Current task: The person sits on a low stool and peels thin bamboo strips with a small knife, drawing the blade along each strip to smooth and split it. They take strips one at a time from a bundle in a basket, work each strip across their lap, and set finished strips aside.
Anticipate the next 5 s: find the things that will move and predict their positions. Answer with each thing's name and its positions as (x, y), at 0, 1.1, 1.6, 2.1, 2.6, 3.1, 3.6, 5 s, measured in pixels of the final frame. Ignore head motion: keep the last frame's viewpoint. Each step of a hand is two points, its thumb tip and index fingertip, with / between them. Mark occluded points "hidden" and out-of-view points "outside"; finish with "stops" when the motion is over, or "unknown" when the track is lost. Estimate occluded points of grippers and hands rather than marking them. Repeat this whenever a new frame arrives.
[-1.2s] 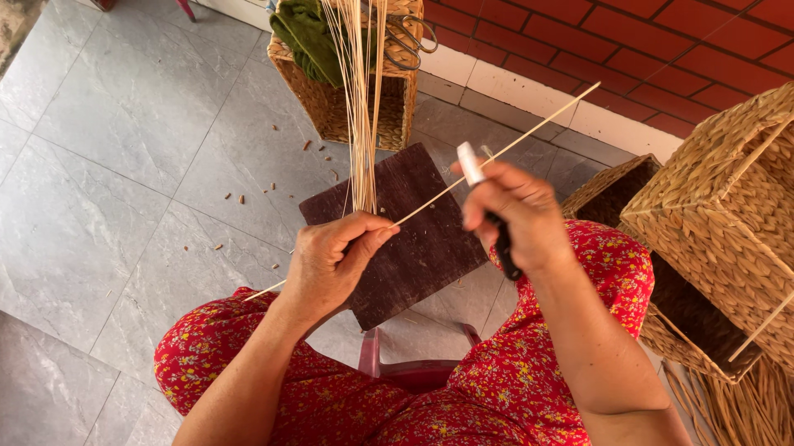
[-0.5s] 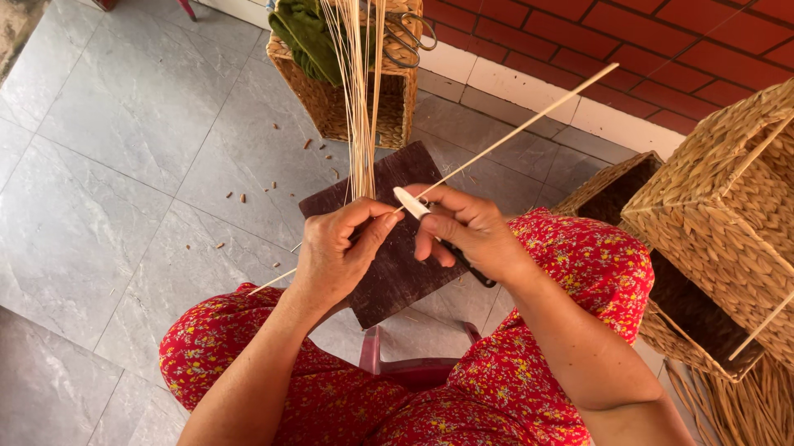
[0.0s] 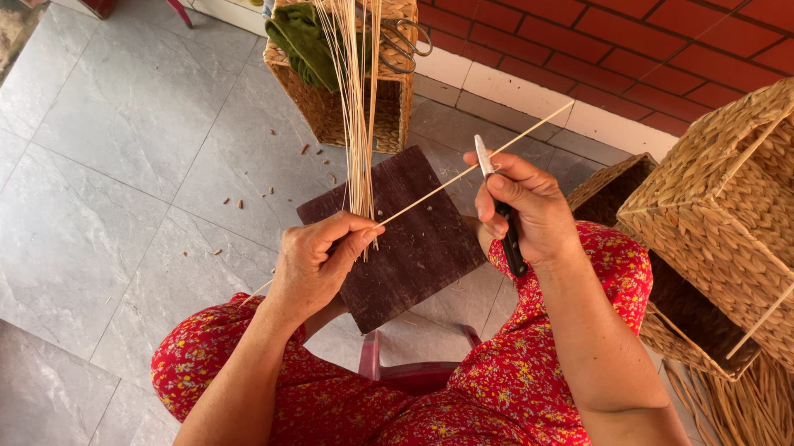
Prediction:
small black-handled knife: (500, 208) (550, 188) (477, 220) (520, 201) (628, 169) (611, 181) (592, 194) (488, 262)
thin bamboo strip: (412, 206) (395, 167) (422, 199) (429, 199) (368, 151) (363, 222) (534, 134) hidden
left hand: (374, 232)/(379, 228) (347, 217)/(350, 217) (388, 225)/(391, 220) (379, 233)/(382, 228) (308, 209)/(314, 208) (366, 226)/(371, 214) unknown
right hand: (496, 178)/(474, 161) (553, 158)/(537, 122) (464, 194)/(444, 177) (514, 170)/(494, 150) (649, 128)/(642, 102) (450, 205)/(455, 186) (561, 169)/(571, 168) (472, 233)/(456, 213)

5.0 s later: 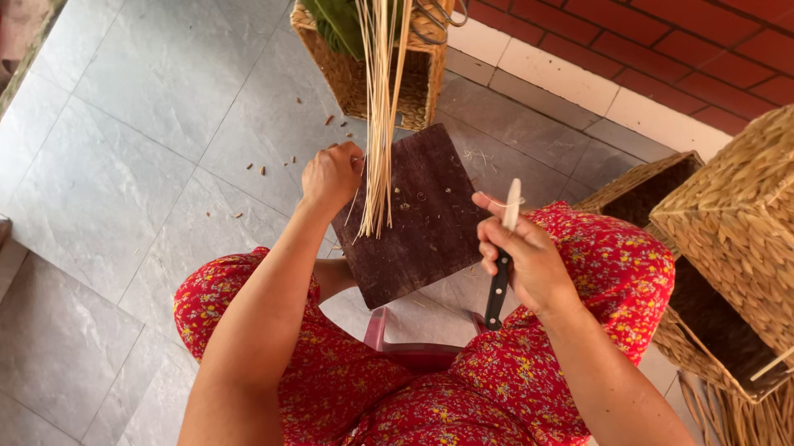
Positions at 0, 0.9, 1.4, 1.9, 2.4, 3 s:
small black-handled knife: (504, 255) (488, 254) (502, 238) (472, 271) (413, 384) (414, 416)
thin bamboo strip: hidden (361, 125) (346, 139) (344, 197) (375, 257) (402, 323)
left hand: (362, 158)/(361, 151) (362, 125)/(361, 129) (346, 150)/(353, 148) (347, 261)/(354, 258) (340, 358)/(343, 352) (321, 410)/(327, 402)
right hand: (490, 222)/(476, 200) (472, 218)/(457, 205) (486, 199)/(493, 175) (447, 237)/(435, 226) (388, 358)/(369, 296) (383, 387)/(354, 352)

